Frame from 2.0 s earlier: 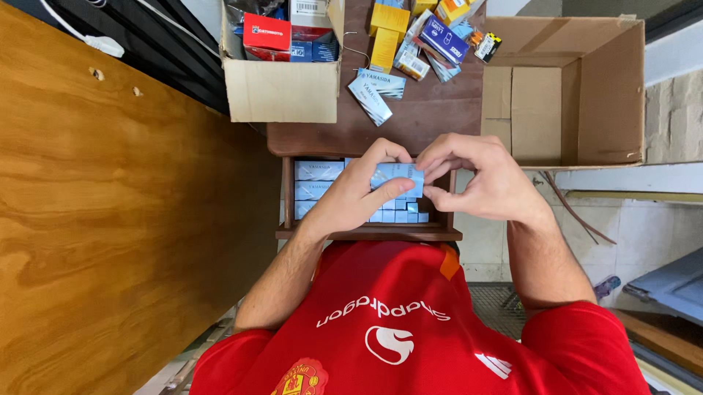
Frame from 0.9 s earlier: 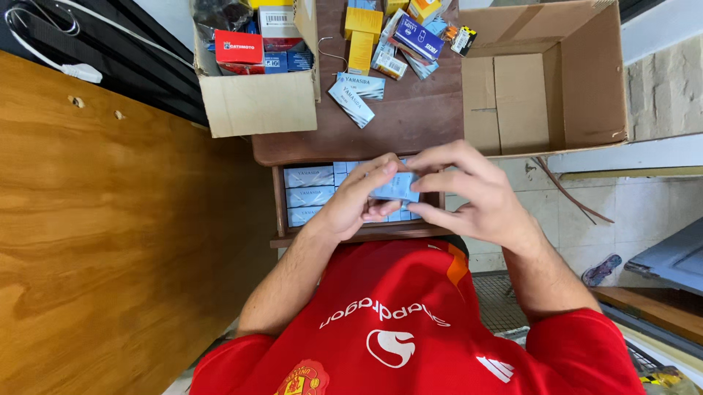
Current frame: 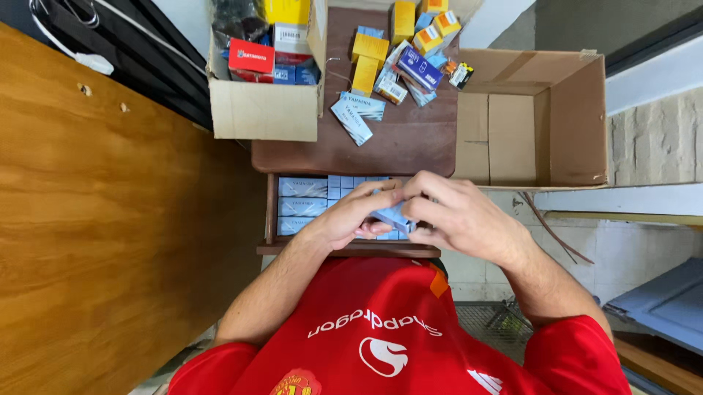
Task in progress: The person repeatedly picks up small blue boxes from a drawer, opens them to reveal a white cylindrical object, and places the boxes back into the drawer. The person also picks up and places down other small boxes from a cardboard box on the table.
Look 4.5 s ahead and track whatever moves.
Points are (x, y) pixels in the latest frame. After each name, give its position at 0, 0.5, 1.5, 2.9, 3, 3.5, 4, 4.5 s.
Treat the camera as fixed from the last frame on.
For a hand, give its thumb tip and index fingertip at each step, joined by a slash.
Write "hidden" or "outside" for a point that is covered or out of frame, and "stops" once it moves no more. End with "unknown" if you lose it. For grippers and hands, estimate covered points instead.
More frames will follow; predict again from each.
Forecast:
light blue bulb box: (394, 216) (395, 203) (422, 182) (420, 189) (418, 186) (422, 187) (415, 185) (409, 179)
left hand: (403, 186)/(405, 205) (402, 182)/(410, 201) (422, 193)/(432, 155) (448, 202)/(446, 167) (448, 198)/(435, 168) (441, 178)/(435, 163) (442, 201)/(449, 159) (423, 182)/(421, 141)
right hand: (400, 218)/(411, 216) (414, 223)/(442, 219) (426, 200)/(436, 169) (452, 202)/(448, 184) (455, 203)/(445, 183) (416, 190)/(435, 174) (430, 179)/(440, 179) (422, 192)/(432, 193)

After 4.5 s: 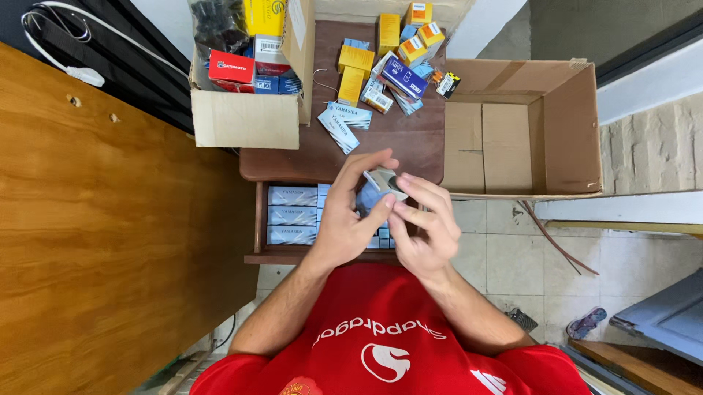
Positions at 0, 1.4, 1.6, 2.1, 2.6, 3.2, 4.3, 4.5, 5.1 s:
light blue bulb box: (377, 191) (359, 209) (351, 203) (361, 209) (351, 232) (353, 271) (369, 231) stops
small glass and metal light bulb: hidden hidden (387, 198) (398, 200) (404, 226) (360, 276) (379, 228) (384, 231) hidden
left hand: (390, 194)/(387, 153) (384, 224)/(386, 177) (375, 222)/(375, 186) (377, 222)/(372, 174) (368, 245)/(365, 194) (372, 291)/(367, 243) (375, 248)/(373, 198) (388, 244)/(378, 199) (383, 235)/(382, 223)
right hand: (391, 204)/(399, 205) (381, 211)/(376, 205) (399, 204)/(396, 195) (412, 200)/(412, 187) (413, 242)/(408, 219) (390, 289)/(377, 272) (378, 275)/(380, 197) (380, 252)/(387, 217) (394, 235)/(393, 218)

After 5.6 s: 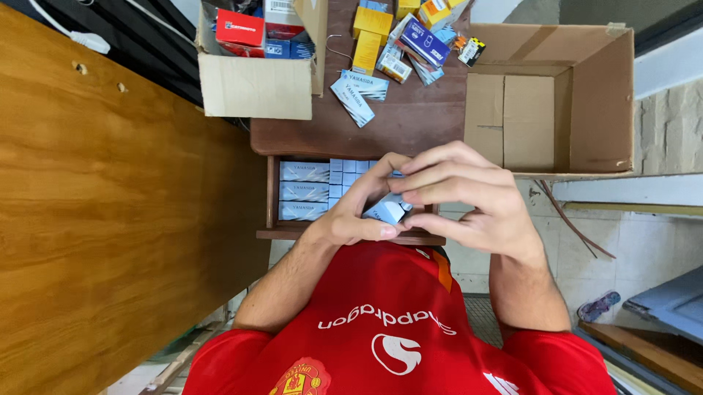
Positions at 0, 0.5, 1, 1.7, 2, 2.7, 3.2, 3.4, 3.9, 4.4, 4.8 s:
light blue bulb box: (388, 210) (390, 212) (378, 196) (383, 197) (384, 193) (388, 194) (429, 190) (417, 200) (410, 209) stops
left hand: (396, 236)/(415, 176) (403, 214)/(417, 193) (379, 153)/(390, 162) (392, 157)/(400, 165) (395, 154)/(402, 159) (390, 150)/(392, 158) (334, 189)/(334, 188) (335, 216)/(333, 213) (342, 225)/(339, 222) stops
right hand: (402, 219)/(403, 201) (405, 206)/(404, 198) (393, 198)/(391, 184) (392, 186)/(394, 180) (398, 192)/(397, 182) (394, 202)/(403, 189) (433, 199)/(430, 182) (422, 207)/(419, 192) (414, 212)/(413, 205) (419, 219)/(415, 193) (415, 150)/(424, 152)

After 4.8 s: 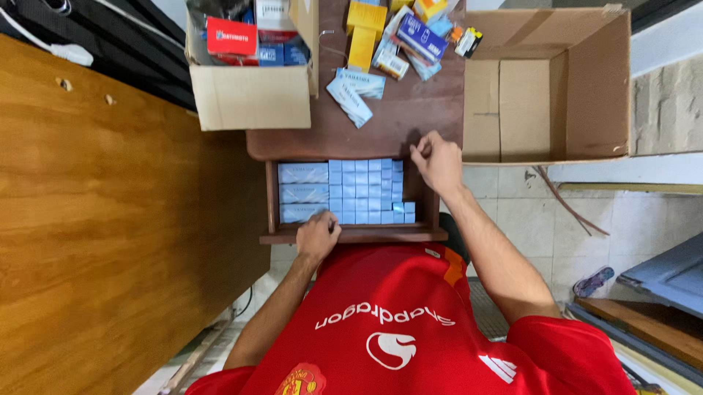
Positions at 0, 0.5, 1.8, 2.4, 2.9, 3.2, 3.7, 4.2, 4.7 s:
light blue bulb box: (362, 3) (362, 3) hidden (406, 86) (417, 162) (410, 182) (403, 175) (401, 167) (401, 163)
dark purple-blue box: (421, 38) (410, 25) (416, 112) stops
left hand: (339, 226)/(334, 225) (337, 224)/(331, 222) (333, 220)/(328, 221) (372, 169)/(365, 153) (427, 172)/(425, 127) (420, 184)/(421, 137) (403, 177)/(415, 134) (396, 172)/(407, 126) (397, 167)/(402, 124)
right hand: (412, 151)/(422, 153) (414, 66)/(425, 36) outside (419, 72)/(407, 68) (435, 158)/(443, 136) (425, 178)/(418, 163) (413, 171)/(411, 160) (422, 155)/(407, 148) (426, 151)/(414, 148)

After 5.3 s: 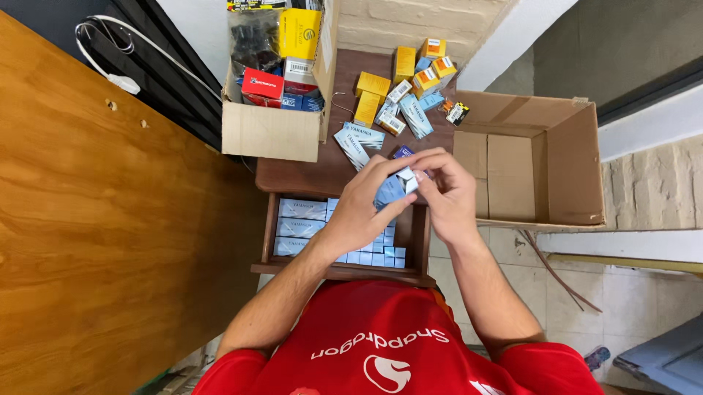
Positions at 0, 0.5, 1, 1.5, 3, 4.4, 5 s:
light blue bulb box: (394, 189) (392, 188) (386, 189) (392, 200) (408, 217) (410, 221) (411, 212)
left hand: (413, 197)/(414, 159) (399, 194)/(399, 169) (394, 212)/(401, 173) (413, 209)/(408, 184) (424, 224)/(431, 191) (423, 235)/(417, 192) (422, 224)/(421, 186)
right hand: (415, 173)/(415, 169) (388, 199)/(408, 171) (397, 206)/(401, 192) (396, 219)/(400, 181) (430, 209)/(437, 203) (430, 230)/(440, 215) (432, 215)/(436, 200)

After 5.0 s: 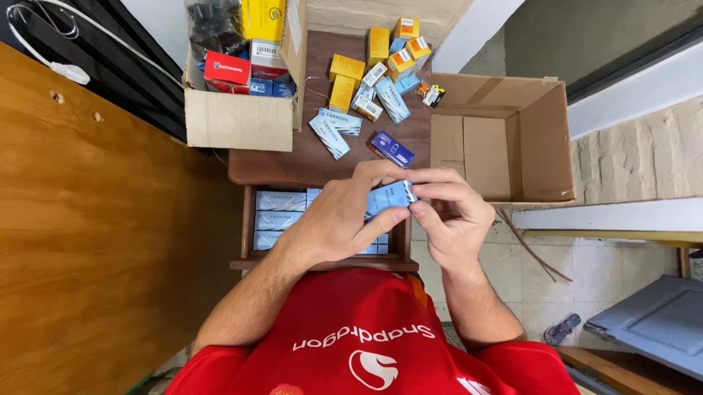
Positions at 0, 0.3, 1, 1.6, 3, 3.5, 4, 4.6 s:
light blue bulb box: (390, 197) (379, 219) (380, 236) (393, 229) (377, 229) (377, 228) (379, 226) hidden
left hand: (402, 209)/(399, 170) (395, 211)/(396, 183) (402, 231)/(404, 205) (397, 202)/(405, 189) (322, 248)/(314, 251) (321, 246)/(313, 251) (318, 243)/(310, 247) (321, 251)/(317, 251)
right hand: (412, 200)/(415, 184) (403, 236)/(404, 218) (399, 234)/(401, 230) (395, 250)/(404, 227) (362, 236)/(381, 227) (362, 238)/(383, 222) (369, 240)/(391, 219) (328, 159)/(333, 136)

